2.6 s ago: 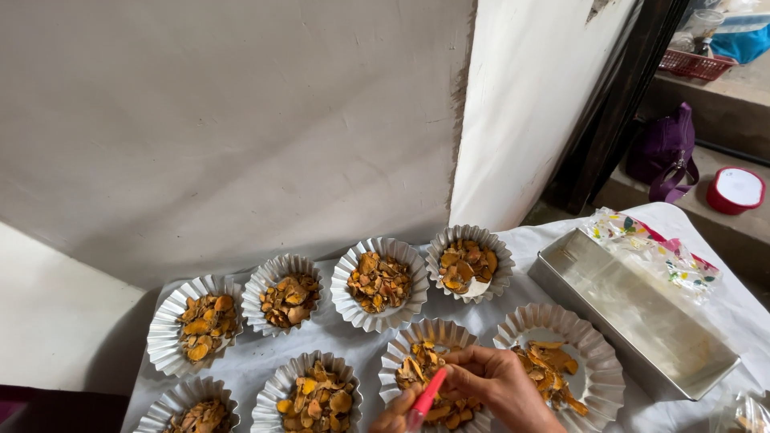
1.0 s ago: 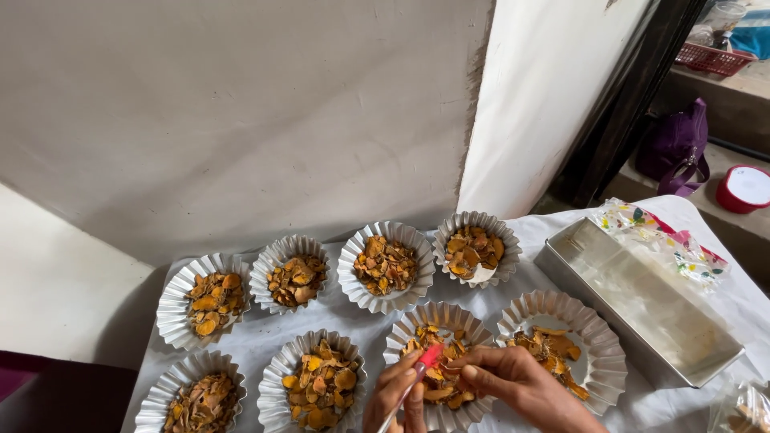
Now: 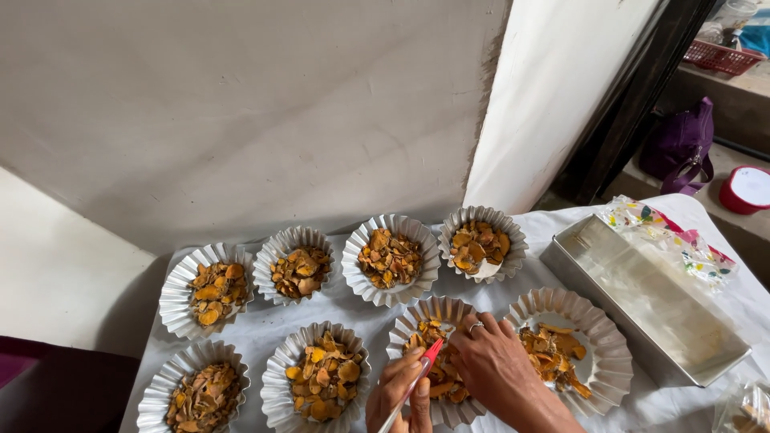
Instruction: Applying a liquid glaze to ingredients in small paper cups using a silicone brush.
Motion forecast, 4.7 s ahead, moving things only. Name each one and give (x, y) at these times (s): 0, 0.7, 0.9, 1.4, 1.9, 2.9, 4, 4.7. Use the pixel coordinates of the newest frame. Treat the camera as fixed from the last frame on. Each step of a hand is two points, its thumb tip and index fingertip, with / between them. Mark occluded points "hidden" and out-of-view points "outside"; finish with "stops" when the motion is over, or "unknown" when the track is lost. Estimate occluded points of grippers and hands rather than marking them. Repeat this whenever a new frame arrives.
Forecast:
red silicone brush with clear handle: (411, 385) (413, 375) (416, 377) (411, 381) (411, 385) (420, 370) (417, 368) (407, 370)
dried orange turmeric slice: hidden (475, 347) (530, 337) hidden hidden hidden hidden hidden
left hand: (424, 380)/(420, 367) (420, 378)/(417, 360) (425, 380)/(422, 363) (421, 377)/(420, 360) (424, 380)/(420, 364) (421, 376)/(419, 356) (421, 374)/(415, 356) (409, 381)/(402, 361)
right hand: (453, 360)/(456, 348) (484, 353)/(476, 355) (538, 347)/(540, 352) (459, 345)/(466, 334) (444, 347)/(457, 354) (510, 361)/(511, 311) (448, 365)/(454, 360) (448, 360)/(444, 352)

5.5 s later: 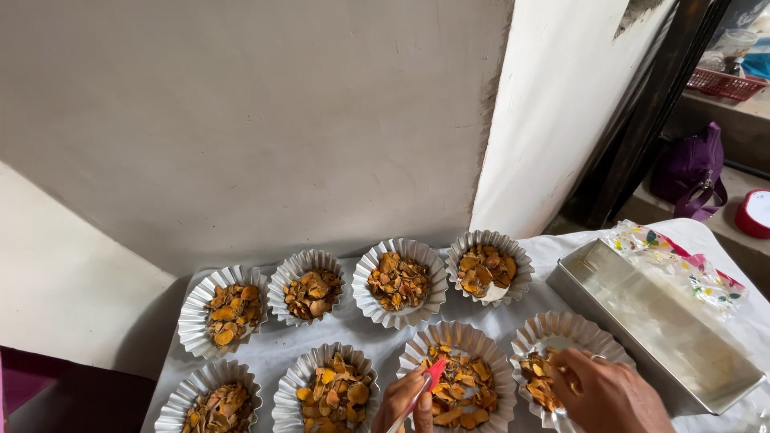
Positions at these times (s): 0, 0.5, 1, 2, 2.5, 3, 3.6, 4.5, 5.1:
red silicone brush with clear handle: (419, 393) (420, 392) (424, 390) (431, 392) (432, 392) (443, 390) (422, 388) (420, 393) (420, 403)
dried orange turmeric slice: hidden hidden hidden (460, 364) (464, 363) (496, 362) (534, 360) hidden hidden
left hand: (427, 394)/(422, 376) (429, 396)/(422, 375) (429, 397)/(422, 377) (433, 402)/(426, 384) (431, 402)/(426, 383) (446, 417)/(438, 393) (428, 392)/(424, 374) (429, 394)/(427, 376) (420, 421)/(411, 402)
right hand: (555, 374)/(557, 377) (457, 407)/(463, 374) (457, 390)/(454, 384) (460, 372)/(457, 374) (468, 367)/(460, 368) (459, 380)/(450, 378) (541, 376)/(536, 363) (463, 380)/(456, 371) (461, 382)/(457, 382)

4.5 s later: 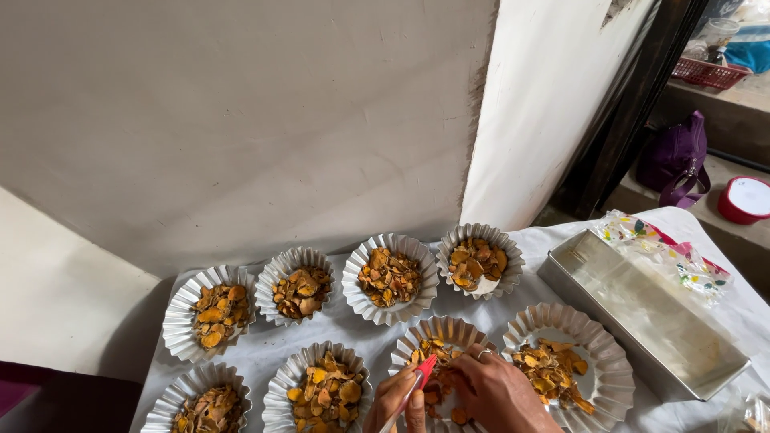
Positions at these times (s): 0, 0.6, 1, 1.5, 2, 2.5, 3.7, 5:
red silicone brush with clear handle: (410, 391) (410, 402) (420, 402) (403, 409) (394, 401) (397, 400) (403, 404) (408, 395)
long dried turmeric slice: hidden hidden (453, 367) (525, 354) (522, 341) stops
left hand: (419, 391)/(416, 374) (410, 420)/(401, 401) (424, 415)/(420, 397) (422, 395)/(418, 380) (406, 396)/(399, 378) (409, 394)/(404, 377) (416, 402)/(414, 385) (419, 392)/(414, 376)
right hand: (454, 374)/(446, 366) (451, 377)/(447, 378) (448, 384)/(445, 385) (529, 376)/(544, 388) (443, 388)/(449, 357) (442, 373)/(437, 366) (452, 359)/(442, 357) (453, 382)/(451, 380)

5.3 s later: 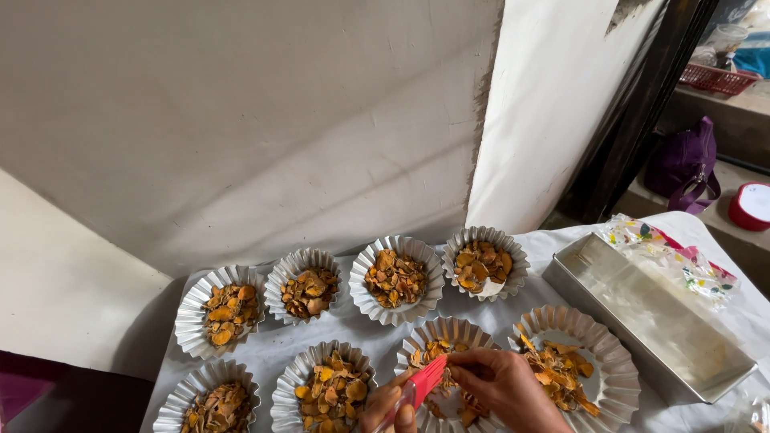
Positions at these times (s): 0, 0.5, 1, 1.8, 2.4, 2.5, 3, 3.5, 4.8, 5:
red silicone brush with clear handle: (409, 393) (415, 389) (413, 392) (417, 391) (420, 390) (420, 389) (420, 388) (419, 383) (416, 379) (411, 378)
dried orange turmeric slice: (448, 364) (458, 365) (547, 354) hidden hidden hidden hidden hidden hidden hidden
left hand: (406, 407)/(398, 391) (422, 392)/(417, 376) (426, 388)/(420, 375) (426, 391)/(420, 379) (425, 392)/(419, 379) (423, 391)/(419, 377) (424, 391)/(419, 378) (421, 392)/(414, 380) (420, 390)/(413, 371) (415, 398)/(391, 372)
right hand: (448, 375)/(439, 368) (462, 364)/(449, 365) (548, 360)/(549, 355) (451, 390)/(453, 374) (448, 382)/(463, 391) (444, 395)/(456, 385) (453, 378)/(460, 385) (454, 366)/(449, 362) (496, 374)/(495, 360) (434, 393)/(432, 356)

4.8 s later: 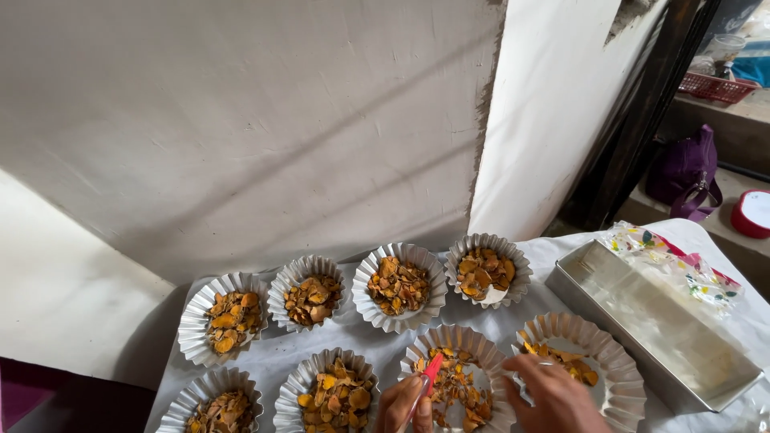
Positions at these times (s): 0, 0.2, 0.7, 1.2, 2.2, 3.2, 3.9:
dried orange turmeric slice: hidden hidden hidden (456, 378) (466, 363) hidden hidden
left hand: (425, 401)/(418, 381) (419, 409)/(395, 382) (426, 406)/(403, 378) (427, 411)/(407, 382) (431, 406)/(426, 390) (426, 404)/(420, 386) (424, 397)/(418, 384)
right hand: (501, 385)/(500, 371) (439, 404)/(437, 366) (461, 383)/(450, 369) (461, 384)/(457, 382) (476, 370)/(469, 363) (464, 408)/(455, 386) (462, 385)/(452, 370)

